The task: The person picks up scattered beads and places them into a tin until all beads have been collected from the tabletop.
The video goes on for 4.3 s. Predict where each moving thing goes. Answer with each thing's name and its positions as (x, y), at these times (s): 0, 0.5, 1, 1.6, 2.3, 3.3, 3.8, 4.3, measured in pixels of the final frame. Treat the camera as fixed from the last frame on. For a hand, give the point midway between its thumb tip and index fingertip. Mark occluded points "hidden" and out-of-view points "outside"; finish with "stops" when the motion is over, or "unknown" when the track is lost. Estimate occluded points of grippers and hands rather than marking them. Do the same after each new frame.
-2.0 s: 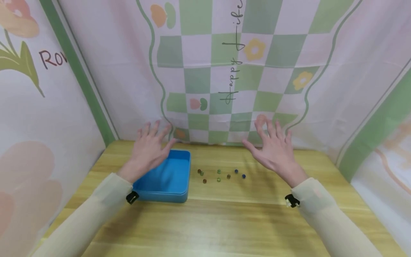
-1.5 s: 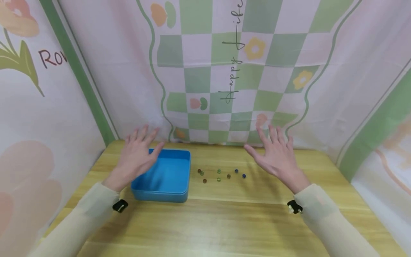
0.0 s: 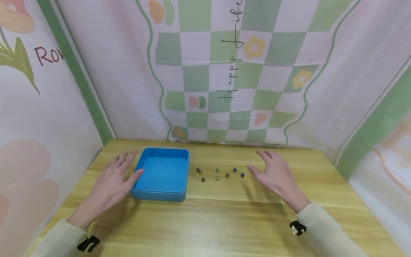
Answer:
left hand: (147, 159) (146, 172) (147, 181) stops
right hand: (261, 158) (258, 164) (256, 167) (256, 172) (255, 172) (254, 173) stops

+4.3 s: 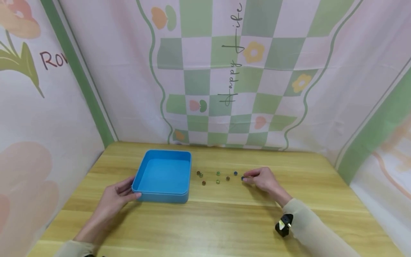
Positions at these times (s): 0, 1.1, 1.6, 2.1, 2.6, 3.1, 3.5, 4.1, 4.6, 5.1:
dark blue glass bead: (243, 178) (243, 179) (241, 175) (231, 169) (216, 164) (202, 161) (192, 160) (179, 159) (167, 162) (163, 164)
right hand: (252, 178) (252, 178) (249, 176) (239, 169) (225, 164) (211, 161) (202, 161) (187, 160) (176, 162) (172, 164)

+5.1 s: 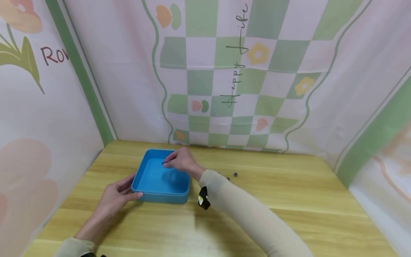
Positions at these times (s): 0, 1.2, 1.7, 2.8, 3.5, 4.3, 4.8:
dark blue glass bead: (163, 163) (164, 175) stops
right hand: (173, 164) (174, 164) (197, 161) (243, 171) stops

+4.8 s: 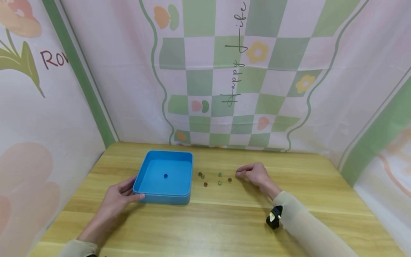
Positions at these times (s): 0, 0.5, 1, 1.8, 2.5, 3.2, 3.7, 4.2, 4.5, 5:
blue glass bead: (237, 173) (229, 168) (218, 162) (197, 157) (179, 157) (170, 160) (168, 163) (167, 164) (166, 173) (166, 173)
right hand: (246, 173) (237, 168) (227, 163) (206, 158) (188, 158) (179, 160) (177, 163) (177, 164) (178, 162) (201, 159)

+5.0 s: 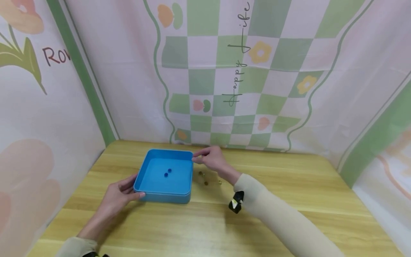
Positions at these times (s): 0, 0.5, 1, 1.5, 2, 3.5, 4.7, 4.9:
brown glass bead: (230, 180) (230, 180) (230, 180) (230, 179) (230, 179) (222, 171) (191, 161) (187, 161)
right hand: (202, 158) (229, 167) (239, 175) (238, 179) (238, 179) (231, 171) (199, 162) (196, 162)

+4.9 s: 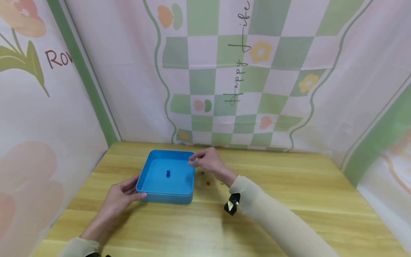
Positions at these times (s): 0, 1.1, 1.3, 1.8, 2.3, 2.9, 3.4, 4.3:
brown glass bead: (189, 161) (173, 164) (173, 165) (172, 165) (175, 175) stops
right hand: (197, 162) (183, 164) (182, 165) (181, 165) (187, 162) (216, 166) (231, 173) (231, 181)

